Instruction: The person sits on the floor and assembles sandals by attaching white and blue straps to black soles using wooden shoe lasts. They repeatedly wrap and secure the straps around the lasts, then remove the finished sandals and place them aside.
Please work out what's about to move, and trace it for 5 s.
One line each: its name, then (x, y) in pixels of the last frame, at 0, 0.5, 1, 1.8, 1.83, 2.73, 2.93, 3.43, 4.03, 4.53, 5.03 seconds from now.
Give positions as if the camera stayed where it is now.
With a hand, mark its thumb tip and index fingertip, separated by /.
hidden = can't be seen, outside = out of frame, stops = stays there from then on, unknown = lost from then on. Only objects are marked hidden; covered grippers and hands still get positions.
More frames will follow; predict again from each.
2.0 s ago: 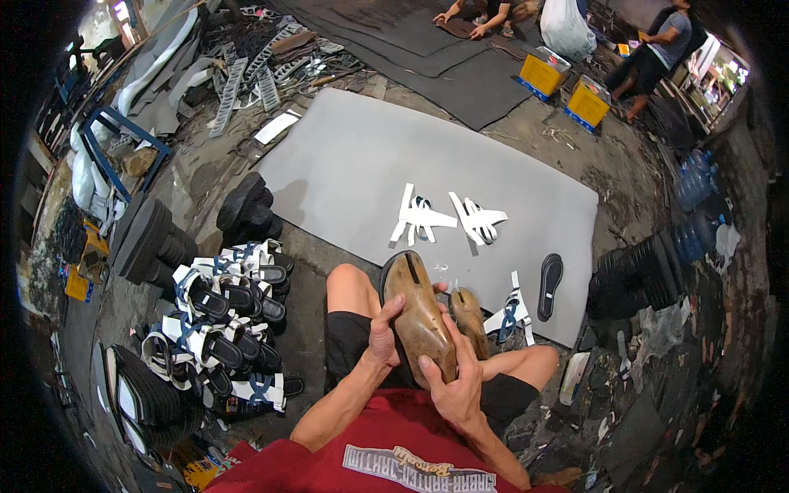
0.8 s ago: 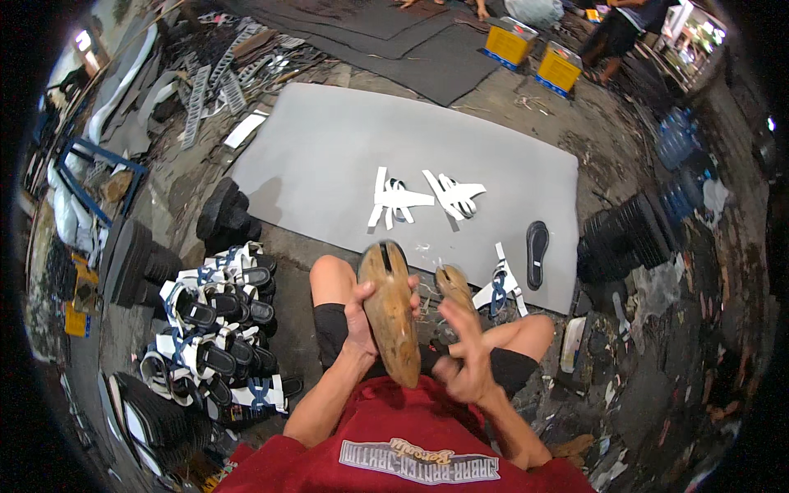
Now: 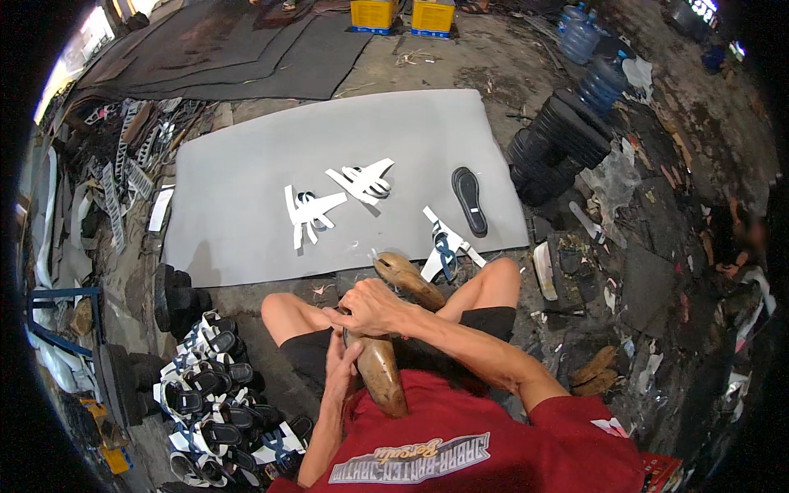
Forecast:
wooden shoe last: (378, 367) (327, 350) (307, 357) (289, 361) (289, 361) (289, 361) (289, 361) (289, 361) (289, 361) (305, 360) (306, 359)
white and blue sandal strap upper: (445, 246) (445, 246) (448, 245) (327, 291) (318, 286) (404, 263) (415, 262) (398, 259) (390, 256) (403, 257) (370, 273)
left hand: (354, 344)/(358, 333) (348, 370)/(331, 357) (323, 367)/(297, 365) (320, 313)/(330, 307) (313, 311)/(321, 305) (360, 298)/(365, 298) (359, 298)/(363, 296) (361, 301)/(356, 290) (366, 296)/(364, 287) (320, 372)/(304, 374) (334, 367)/(318, 360)
right hand: (329, 313)/(357, 311) (378, 245)/(382, 233) (460, 241)/(461, 236) (347, 315)/(341, 307) (356, 306)/(356, 296) (385, 296)/(385, 296) (392, 292)/(392, 299) (397, 308)/(399, 299) (397, 290)/(394, 288) (411, 284)/(411, 285) (378, 299)/(383, 301)

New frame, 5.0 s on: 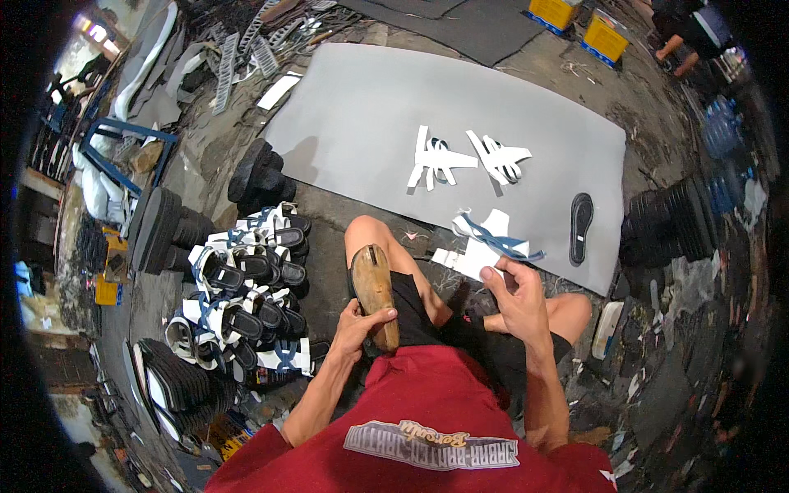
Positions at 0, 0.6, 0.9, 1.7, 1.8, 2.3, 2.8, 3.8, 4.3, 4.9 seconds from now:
wooden shoe last: (375, 293) (439, 361) (440, 359) (431, 357) (428, 348) (402, 342) (417, 343) (465, 278) (507, 267) (539, 260)
white and blue sandal strap upper: (487, 246) (450, 310) (451, 308) (430, 301) (421, 293) (374, 314) (373, 327) (480, 247) (524, 231) (564, 226)
black sandal sole: hidden hidden hidden hidden hidden (430, 326) (447, 330) (444, 258) (480, 248) (508, 250)
left hand: (397, 313)/(380, 298) (455, 370)/(439, 327) (454, 367)/(437, 333) (423, 334)/(428, 325) (404, 326)/(424, 320) (310, 341)/(383, 332) (337, 337)/(410, 324) (473, 286)/(440, 255) (471, 285)/(471, 296) (490, 282)/(480, 295)
right hand: (485, 274)/(484, 278) (458, 347)/(456, 348) (457, 342)/(452, 344) (478, 341)/(475, 348) (488, 339)/(481, 347) (455, 376)/(449, 390) (436, 386)/(434, 357) (462, 325)/(486, 280) (515, 305)/(545, 250) (564, 317)/(588, 249)

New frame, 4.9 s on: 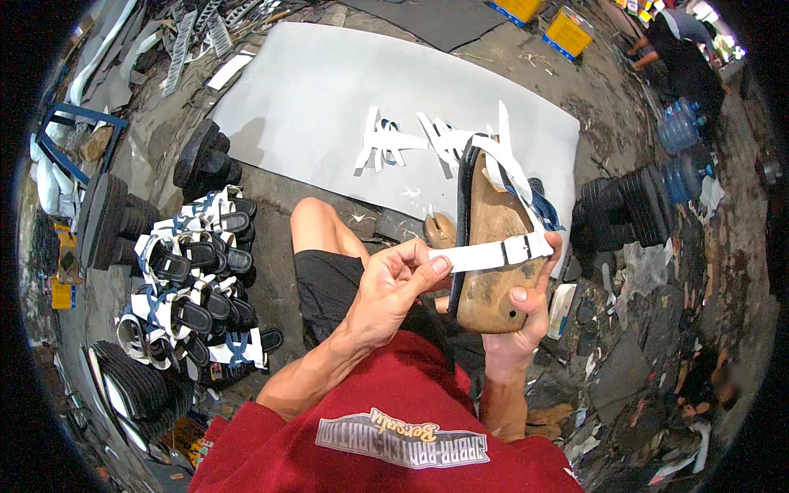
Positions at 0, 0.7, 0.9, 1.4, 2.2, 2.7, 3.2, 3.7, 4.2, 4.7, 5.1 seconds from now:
wooden shoe last: (496, 237) (488, 245) (465, 239) (420, 327) (426, 354) (422, 355) (423, 356) (423, 358) (420, 348) (426, 342) (421, 352)
white and blue sandal strap upper: (520, 203) (507, 206) (476, 200) (437, 278) (459, 331) (452, 328) (455, 333) (455, 341) (449, 349) (449, 365) (448, 340)
black sandal sole: (461, 228) (451, 237) (431, 231) (465, 237) hidden hidden hidden hidden (441, 291) (433, 305) (425, 289)
left hand: (444, 260)/(434, 275) (450, 297)/(456, 242) (406, 243)/(429, 228) (437, 321)/(418, 276) (441, 375)/(433, 307) (437, 373)/(420, 294) (439, 376)/(433, 317) (435, 384)/(432, 321) (428, 396)/(420, 319) (425, 407)/(424, 332) (440, 376)/(426, 324)
right hand: (523, 294)/(544, 227) (518, 310)/(520, 237) (463, 300)/(487, 238) (523, 244)/(525, 220) (491, 248)/(485, 250) (483, 236)/(467, 252) (487, 247)/(480, 255) (491, 252)/(485, 261) (483, 258)/(475, 281) (482, 277)/(467, 289) (447, 258)/(465, 277)

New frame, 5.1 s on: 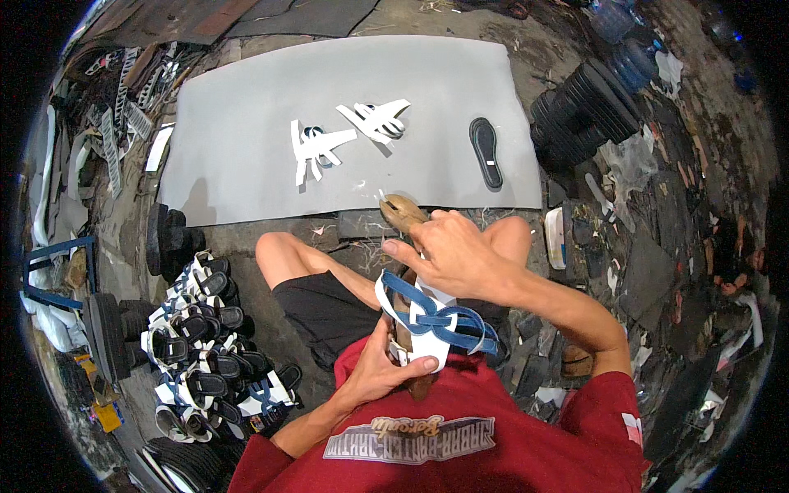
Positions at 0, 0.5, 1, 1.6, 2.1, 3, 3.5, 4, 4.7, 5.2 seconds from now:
wooden shoe last: (413, 343) (409, 334) (400, 326) (402, 331) (388, 325) (384, 328) (387, 328) (389, 324) (401, 326) (397, 325)
white and blue sandal strap upper: (432, 323) (413, 305) (392, 295) (394, 299) (371, 297) (355, 325) (371, 304) (364, 312) (388, 298) (380, 304)
black sandal sole: (392, 280) (379, 265) (410, 260) (409, 268) (387, 266) (404, 306) (399, 275) (406, 291) (419, 274) (418, 274)
left hand: (436, 361)/(411, 311) (425, 347)/(399, 304) (386, 315)/(376, 288) (391, 298)/(389, 291) (362, 291)/(388, 292) (325, 311)/(395, 299) (356, 292)/(394, 293) (340, 296)/(402, 297) (379, 291)/(405, 295) (363, 292)/(407, 293)
right hand: (391, 245)/(426, 253) (419, 252)/(436, 239) (427, 277)/(429, 276) (429, 286)/(431, 284) (428, 307)/(429, 306) (412, 320)/(393, 284) (428, 324)/(437, 286) (417, 298)/(407, 290) (438, 308)/(449, 284) (430, 277)/(419, 295)

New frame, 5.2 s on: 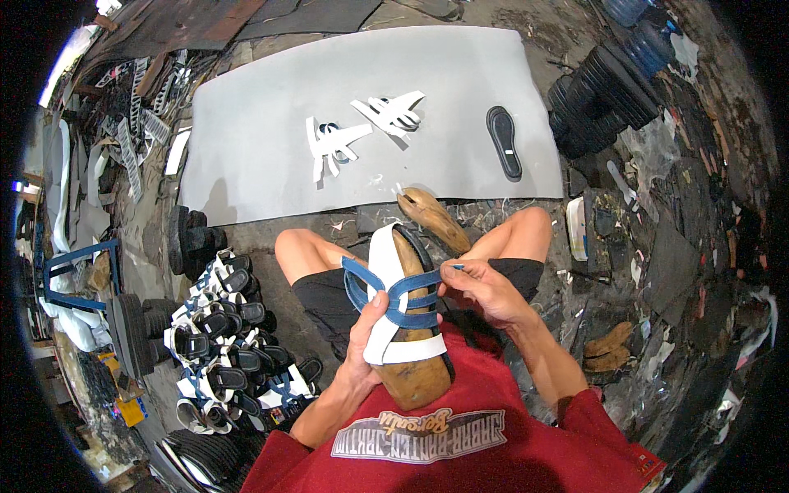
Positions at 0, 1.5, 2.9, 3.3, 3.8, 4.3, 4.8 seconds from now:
wooden shoe last: (409, 320) (434, 339) (452, 341) (443, 333) (443, 331) (437, 333) (435, 334)
white and blue sandal strap upper: (392, 299) (433, 312) (457, 325) (449, 318) (450, 317) (445, 319) (440, 319)
black sandal sole: (430, 269) hidden (429, 342) (411, 356) (424, 328) (418, 332) (413, 336)
left hand: (374, 288)/(420, 287) (409, 310)/(417, 299) (436, 319)/(462, 317) (438, 297)/(421, 303) (411, 297)/(402, 295) (431, 302)/(420, 300) (416, 297)/(419, 299)
right hand: (443, 271)/(432, 290) (402, 285)/(406, 281) (437, 297)/(439, 289) (433, 284)/(438, 278) (448, 283)/(447, 280) (434, 288)/(439, 283) (431, 288)/(434, 282)

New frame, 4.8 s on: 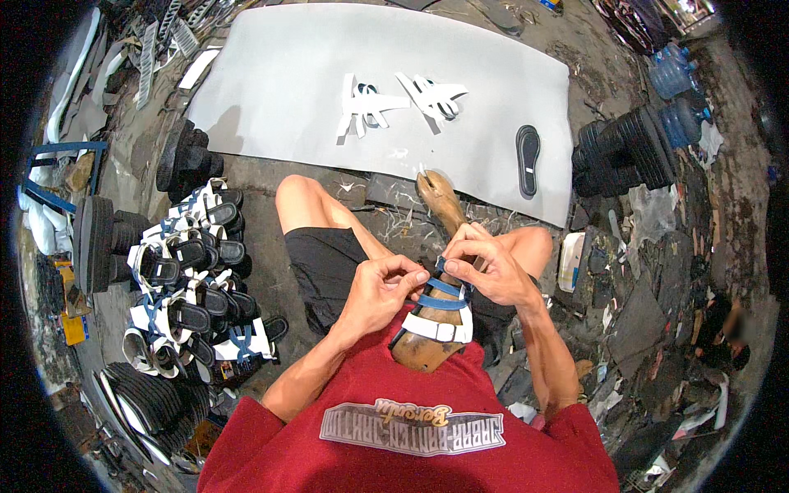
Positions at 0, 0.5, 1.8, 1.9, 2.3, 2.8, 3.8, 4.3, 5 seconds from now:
wooden shoe last: (435, 318) (441, 323) (422, 308) (417, 295) (420, 291) (415, 285) (509, 203) (490, 218) (490, 218)
white and blue sandal strap upper: (444, 304) (445, 314) (427, 283) (422, 277) (420, 274) (412, 258) (320, 81) (262, 200) hidden
black sandal sole: (412, 316) (417, 318) (423, 286) (415, 275) (417, 276) (409, 265) (335, 134) (275, 228) hidden
left hand: (425, 276)/(425, 280) (424, 286)/(444, 280) (426, 254)/(430, 248) (407, 247)/(415, 241) (413, 250)/(411, 242) (386, 234)/(404, 230) (268, 143)/(334, 90) (295, 245)/(294, 222) (213, 254)/(242, 226)
right hand: (445, 270)/(447, 266) (442, 279)/(445, 275) (449, 251)/(447, 226) (437, 256)/(437, 238) (423, 255)/(428, 241) (452, 250)/(432, 242) (513, 228)/(524, 211) (543, 248)/(541, 242) (546, 267)/(527, 265)

